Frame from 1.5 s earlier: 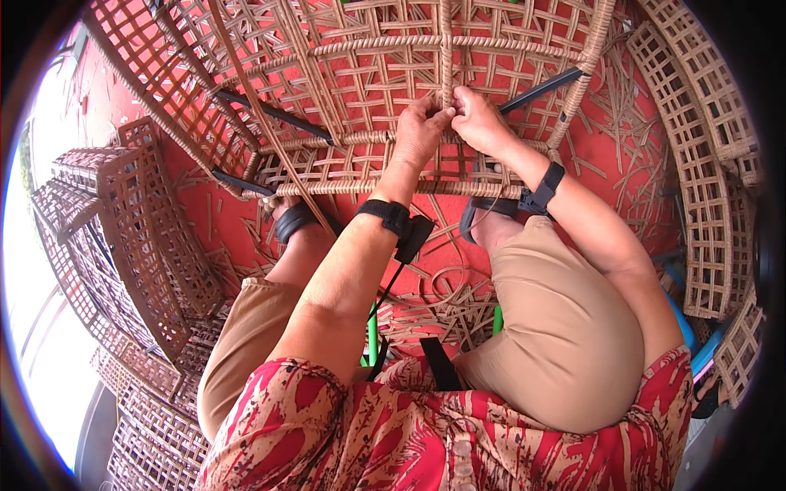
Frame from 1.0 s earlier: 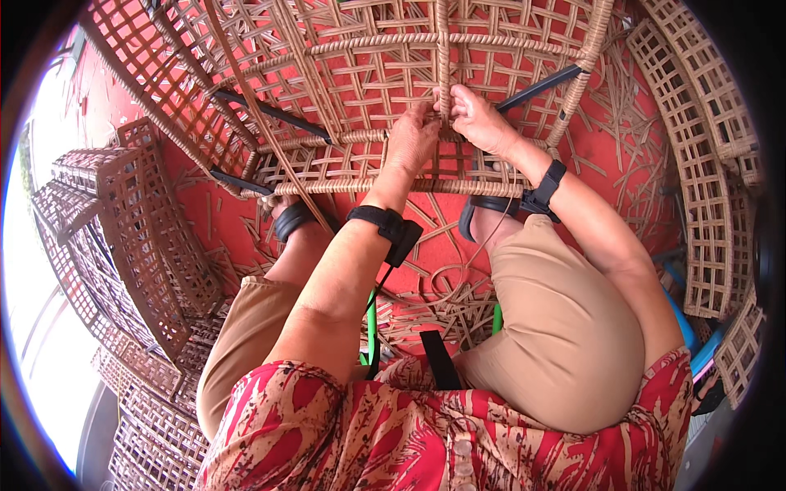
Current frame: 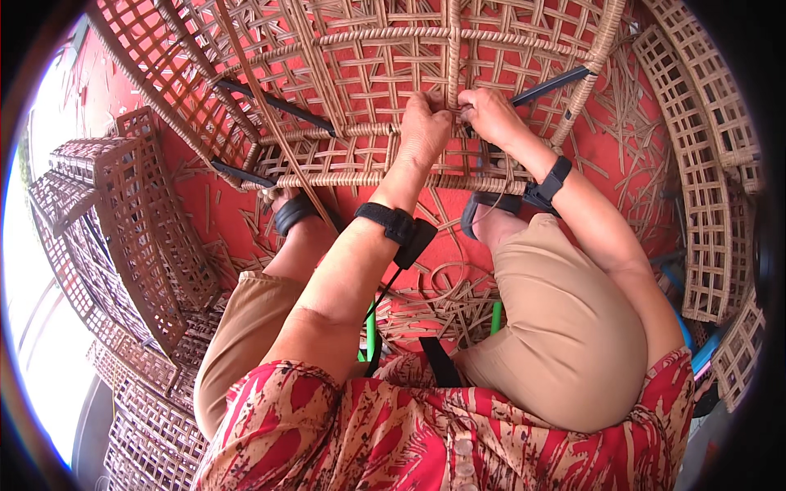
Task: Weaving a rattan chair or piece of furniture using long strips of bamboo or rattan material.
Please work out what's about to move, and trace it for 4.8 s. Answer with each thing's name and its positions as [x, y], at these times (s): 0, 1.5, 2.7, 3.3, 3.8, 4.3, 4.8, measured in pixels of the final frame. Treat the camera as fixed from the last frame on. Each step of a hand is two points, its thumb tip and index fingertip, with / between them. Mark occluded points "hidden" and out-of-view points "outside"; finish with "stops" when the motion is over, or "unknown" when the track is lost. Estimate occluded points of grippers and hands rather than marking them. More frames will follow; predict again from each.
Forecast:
short rattan strip: [457, 113] [455, 120] [450, 115] [444, 115] [459, 116] [489, 181] [472, 157]
left hand: [458, 113]/[445, 98] [451, 116]/[449, 107] [448, 122]/[439, 104] [457, 145]/[446, 143] [446, 109]/[434, 103] [461, 117]/[455, 104] [456, 123]/[456, 120]
right hand: [467, 110]/[463, 106] [462, 126]/[458, 95] [466, 125]/[460, 80] [460, 113]/[461, 95] [466, 112]/[461, 109] [473, 104]/[471, 106] [479, 98]/[475, 99]

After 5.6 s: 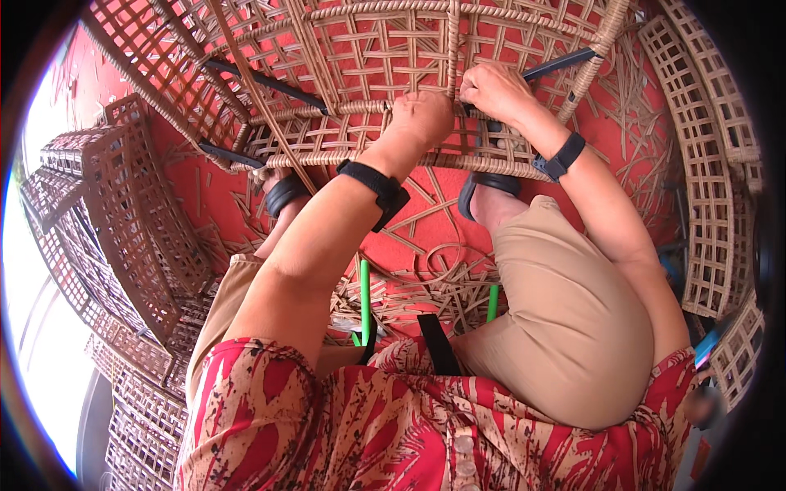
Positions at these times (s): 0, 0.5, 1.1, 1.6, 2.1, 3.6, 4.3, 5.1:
woven rattan furniture frame: [366, 56] [369, 57] [368, 60] [365, 62] [368, 60] [361, 47] [363, 10] [368, 34]
short rattan strip: [457, 108] [482, 149] [480, 156] [471, 157] [497, 168] [457, 113] [451, 70] [453, 100]
left hand: [444, 110]/[438, 114] [448, 107]/[441, 100] [459, 101]/[450, 92] [458, 99]/[450, 90] [459, 103]/[455, 89] [438, 107]/[436, 107] [452, 128]/[438, 132] [457, 131]/[442, 134]
right hand: [468, 90]/[474, 91] [470, 104]/[469, 104] [479, 94]/[477, 95] [474, 85]/[473, 86] [471, 81]/[472, 80] [464, 85]/[469, 78] [452, 20]/[449, 25] [449, 89]/[461, 92]

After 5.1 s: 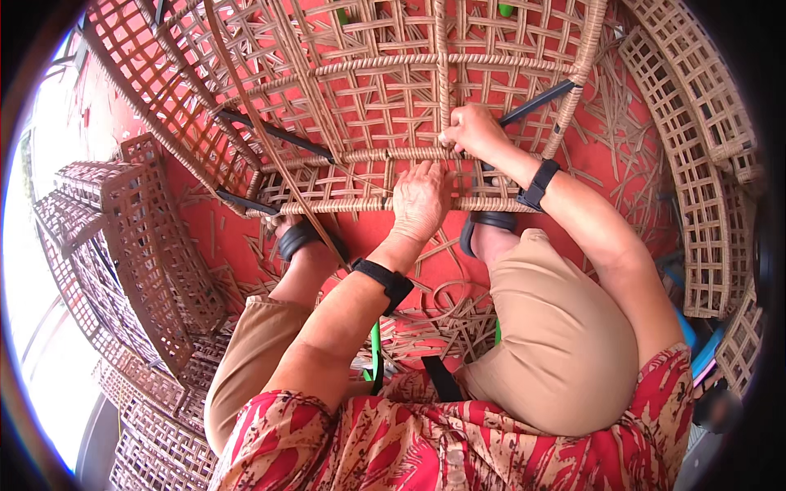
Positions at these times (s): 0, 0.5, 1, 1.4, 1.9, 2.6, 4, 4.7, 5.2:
woven rattan furniture frame: [366, 86] [365, 89] [363, 96] [362, 95] [360, 94] [397, 108] [277, 454] [315, 472] outside
short rattan strip: [447, 145] [450, 120] [447, 148] [463, 178] [448, 184] [433, 201] outside outside outside
left hand: [452, 174]/[439, 179] [451, 176]/[439, 177] [452, 177]/[441, 178] [454, 212]/[449, 184] [409, 196]/[411, 171] [354, 222]/[365, 206] [198, 426]/[198, 426] [160, 456]/[163, 458] [222, 482]/[231, 463]
right hand: [443, 135]/[454, 136] [448, 94]/[452, 92] [439, 144]/[458, 147] [451, 161]/[454, 162] [458, 158]/[455, 155] [435, 205]/[417, 194] [312, 476]/[308, 465] outside outside

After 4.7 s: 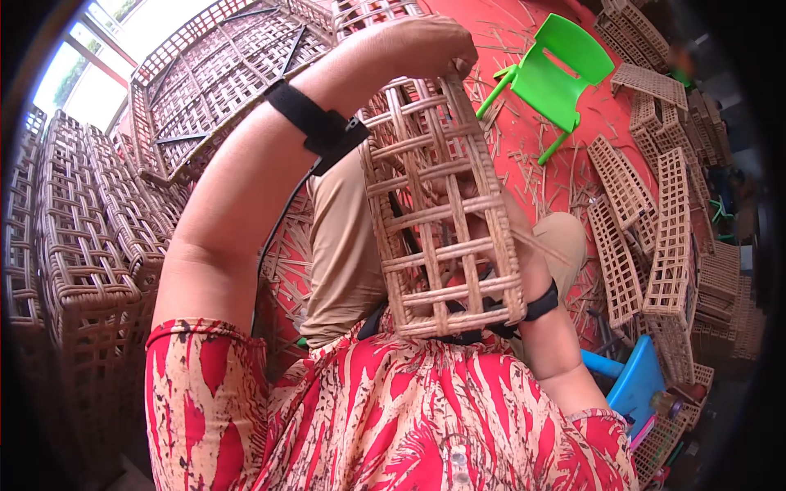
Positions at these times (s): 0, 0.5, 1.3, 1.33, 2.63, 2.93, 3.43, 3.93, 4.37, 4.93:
woven rattan furniture frame: [430, 184] [466, 147] [466, 145] [466, 145] [469, 153] [473, 142] [474, 137] [471, 130] [473, 128] [480, 138]
short rattan strip: [536, 243] [547, 216] [562, 176] [562, 175] [442, 149] [446, 134] [442, 134] [434, 127] [417, 123] [398, 113]
left hand: [433, 70]/[451, 73] [387, 113]/[397, 123] [389, 119]/[412, 126] [388, 120]/[411, 126] [388, 123]/[406, 121] [397, 120]/[415, 120] [399, 124]/[413, 124] [405, 118]/[416, 118] [397, 104]/[402, 125] [347, 86]/[336, 122]
right hand: [495, 182]/[465, 173] [534, 182]/[487, 173] [540, 163]/[495, 140] [538, 163]/[496, 140] [491, 161]/[480, 150] [477, 131]/[462, 135] [468, 123]/[461, 141] [451, 113]/[450, 116] [445, 115]/[439, 114] [456, 118]/[448, 112]

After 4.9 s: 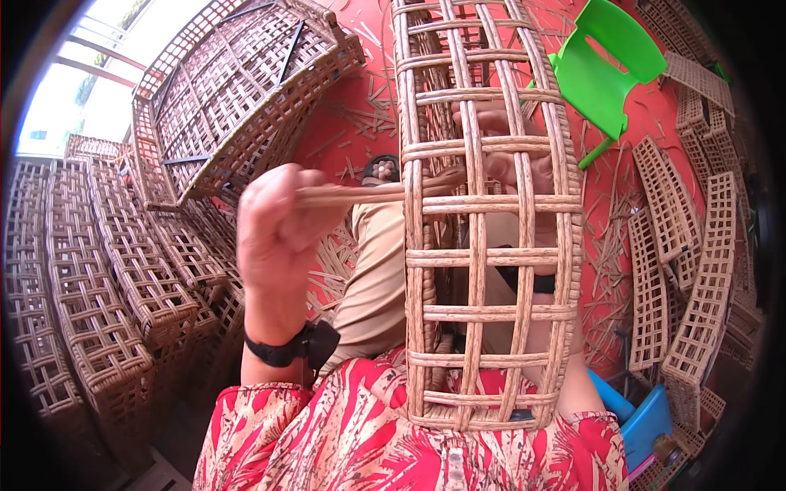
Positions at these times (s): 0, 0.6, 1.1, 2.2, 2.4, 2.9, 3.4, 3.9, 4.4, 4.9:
woven rattan furniture frame: [486, 203] [477, 205] [469, 199] [513, 207] [532, 203] [572, 174] [598, 168] [614, 248] [613, 258] [580, 216]
short rattan strip: [362, 194] [295, 222] [402, 192] [461, 187] [506, 180] [587, 189] [631, 212] [623, 242] [613, 272] [601, 301]
left hand: [285, 171]/[282, 221] [181, 217]/[184, 248] [389, 213]/[393, 211] [458, 185]/[461, 186] [502, 180]/[506, 177] [585, 192]/[584, 184] [630, 220]/[624, 205] [609, 271]/[605, 273] [591, 293]/[581, 303] [592, 308]/[596, 305]
right hand: [452, 176]/[445, 161] [430, 184]/[430, 160] [412, 201]/[415, 170] [621, 360]/[600, 295] [619, 336]/[629, 301] [669, 284]/[671, 258] [690, 254]/[689, 230] [693, 266]/[704, 252] [625, 454]/[631, 463] [600, 457]/[603, 461]

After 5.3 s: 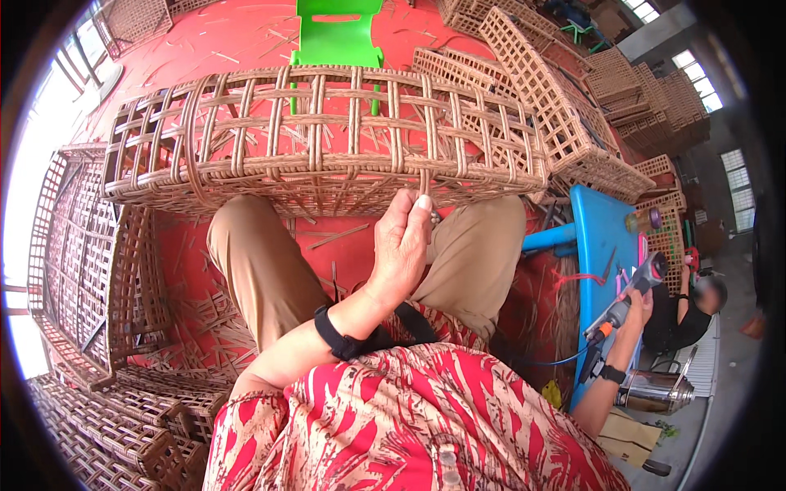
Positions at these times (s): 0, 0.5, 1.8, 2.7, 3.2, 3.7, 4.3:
woven rattan furniture frame: [325, 137] [323, 143] [311, 142] [304, 144] [303, 147] [296, 146] [307, 140]
short rattan strip: [425, 182] [427, 183] [441, 180] [446, 180] [449, 181] [452, 182] [433, 180]
gray pneumatic staple gun: [632, 292] [564, 233] [518, 217] [516, 193] [513, 195] [511, 189] [527, 214]
left hand: [426, 202]/[428, 212] [430, 200]/[435, 205] [443, 203]/[437, 210] [443, 203]/[436, 207] [445, 203]/[439, 210] [450, 205]/[444, 212] [432, 202]/[429, 209]
right hand: [630, 286]/[637, 279] [563, 286]/[561, 276] [515, 274]/[522, 253] [538, 246]/[546, 241] [541, 245]/[552, 238] [536, 249]/[537, 218] [541, 264]/[542, 242]

